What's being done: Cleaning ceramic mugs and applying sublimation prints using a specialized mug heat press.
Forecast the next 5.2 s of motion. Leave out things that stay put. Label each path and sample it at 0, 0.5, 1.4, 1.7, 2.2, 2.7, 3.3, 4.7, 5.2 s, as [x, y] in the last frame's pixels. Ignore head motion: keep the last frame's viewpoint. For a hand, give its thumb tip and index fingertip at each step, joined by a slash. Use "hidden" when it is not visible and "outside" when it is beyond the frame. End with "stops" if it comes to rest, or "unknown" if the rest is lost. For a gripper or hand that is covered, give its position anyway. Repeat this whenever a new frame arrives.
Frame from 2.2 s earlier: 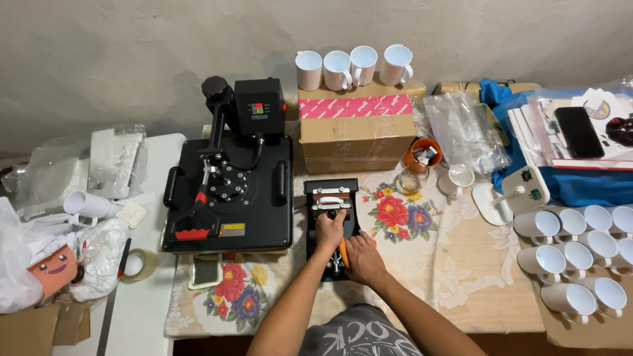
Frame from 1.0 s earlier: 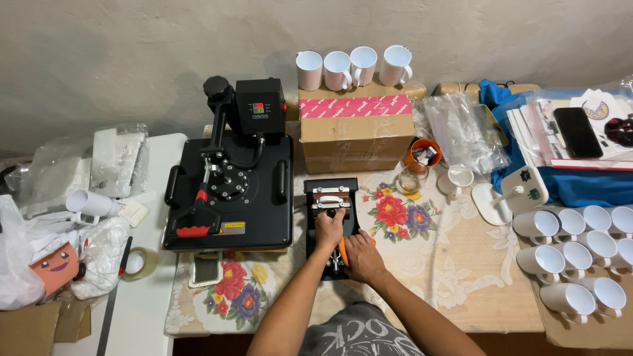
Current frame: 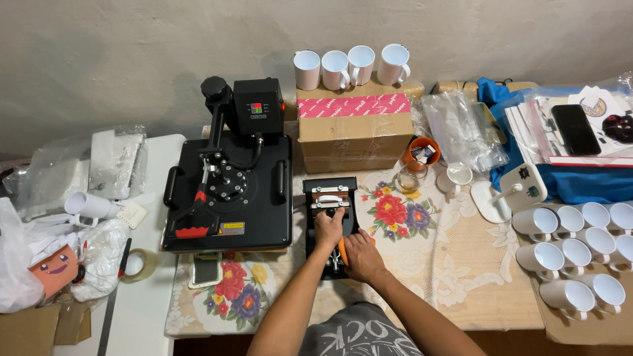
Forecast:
black mug press lever: [329, 217] [329, 216] [329, 216] [329, 216] [329, 215] [329, 214] [328, 214] [330, 213] [330, 240]
left hand: [341, 209]/[339, 224] [341, 209]/[338, 224] [346, 210]/[343, 224] [342, 198]/[337, 224] [342, 203]/[340, 220] [344, 203]/[340, 220] [345, 205]/[340, 220] [342, 200]/[343, 213] [344, 218]/[346, 242]

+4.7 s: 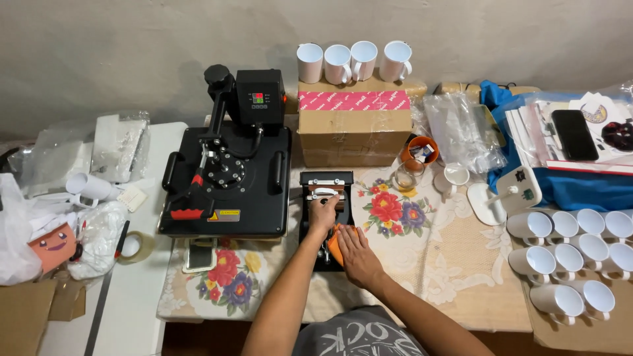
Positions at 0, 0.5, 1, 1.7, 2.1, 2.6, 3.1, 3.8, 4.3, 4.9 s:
orange cloth: [336, 247] [337, 249] [365, 217] [317, 194] [332, 197] [406, 228] [434, 267] [557, 346] outside [629, 316]
white ceramic mug: [325, 192] [325, 192] [325, 192] hidden hidden [387, 224] [409, 262] [542, 316] outside [615, 296]
brown wrapping sheet: hidden hidden hidden hidden hidden [386, 210] [398, 235] [377, 210] stops
black mug press lever: [322, 207] [320, 232] [328, 295] stops
left hand: [336, 195]/[336, 208] [335, 211]/[335, 235] [330, 295]/[336, 306] [331, 294]/[337, 300] [334, 292]/[338, 299] [377, 283]/[378, 291] [391, 240]/[386, 229] [399, 261]/[386, 241] [462, 311]/[454, 303] [482, 329]/[475, 328]
right hand: [346, 264]/[338, 234] [340, 266]/[337, 234] [363, 229]/[362, 219] [320, 192]/[326, 192] [333, 198]/[340, 193] [405, 243]/[411, 232] [426, 281]/[434, 267] [540, 343]/[568, 343] outside [612, 323]/[624, 316]

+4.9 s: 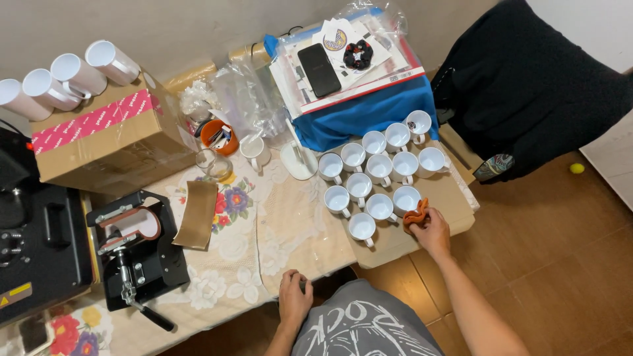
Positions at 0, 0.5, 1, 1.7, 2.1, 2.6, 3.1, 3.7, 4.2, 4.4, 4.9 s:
orange cloth: [417, 215] [426, 220] [341, 237] [240, 250] [245, 251] [242, 243] [243, 245] [249, 252] stops
white ceramic mug: [113, 62] [113, 62] [113, 62] [113, 62] [113, 62] [108, 52] [109, 52] [108, 102] [163, 246] [159, 259] [155, 243]
brown wrapping sheet: [197, 214] [197, 214] [197, 214] [197, 214] [197, 214] [197, 214] [197, 214] [197, 214] [191, 207] [192, 213] [180, 211]
left hand: [309, 281]/[306, 282] [302, 283]/[300, 286] [253, 290]/[253, 294] [170, 272]/[172, 274] [131, 134]/[130, 136] [123, 65]/[124, 75] [131, 56]/[135, 62] [99, 117]/[106, 136] [152, 262]/[158, 278] [147, 276]/[154, 292] [129, 254]/[136, 268]
right hand: [410, 225]/[419, 214] [428, 231]/[433, 225] [348, 252]/[349, 238] [257, 256]/[260, 252] [256, 257]/[261, 251] [255, 254]/[259, 247] [255, 255]/[259, 247] [228, 228]/[239, 219] [196, 201]/[206, 204] [200, 204]/[204, 206] [182, 226]/[183, 214]

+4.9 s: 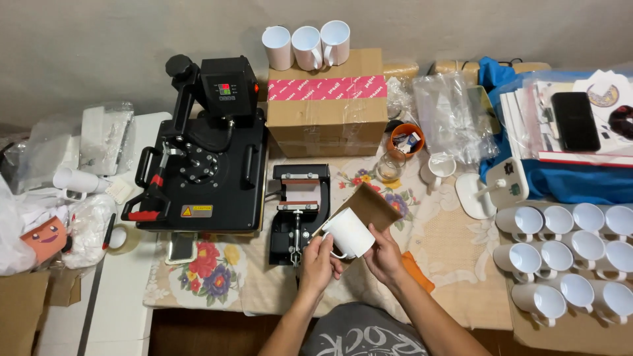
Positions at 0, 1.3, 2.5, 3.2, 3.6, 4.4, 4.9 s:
white ceramic mug: [348, 233] [385, 284] [468, 307] [459, 308] [455, 306] [466, 318] [452, 309]
brown wrapping sheet: [370, 210] [396, 281] [471, 308] [461, 309] [457, 307] [471, 318] [451, 308]
left hand: [330, 236]/[332, 252] [381, 290]/[371, 289] [473, 311]/[451, 290] [453, 306]/[444, 288] [454, 311]/[443, 290] [471, 320]/[460, 303] [438, 300]/[434, 280]
right hand: [371, 226]/[372, 215] [383, 283]/[380, 259] [461, 304]/[441, 272] [452, 309]/[434, 272] [446, 305]/[433, 271] [473, 318]/[445, 269] [470, 284]/[461, 270]

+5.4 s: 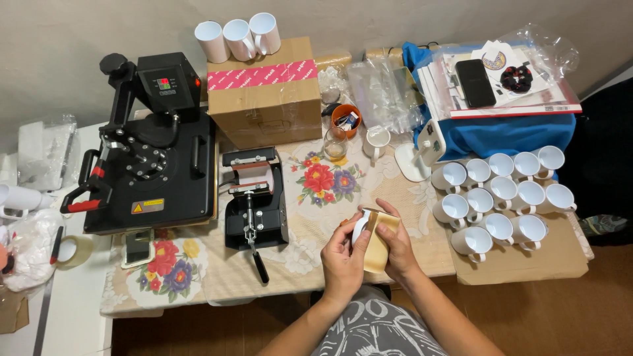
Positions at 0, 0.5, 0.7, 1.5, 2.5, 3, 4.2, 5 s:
white ceramic mug: [374, 238] [395, 250] [398, 249] [354, 232] [354, 243] [355, 241] [343, 238] [317, 255]
brown wrapping sheet: [380, 244] [408, 253] [411, 253] [347, 231] [349, 246] [351, 244] [344, 250] [319, 270]
left hand: [367, 233]/[362, 219] [379, 235]/[368, 214] [380, 235]/[380, 219] [342, 222]/[344, 213] [353, 238]/[356, 219] [358, 232]/[355, 220] [371, 255]/[354, 219] [338, 276]/[328, 238]
right hand: [379, 225]/[378, 202] [415, 235]/[381, 213] [417, 233]/[383, 212] [362, 238]/[363, 232] [363, 246]/[377, 245] [365, 242]/[374, 232] [355, 255]/[370, 244] [336, 273]/[347, 268]

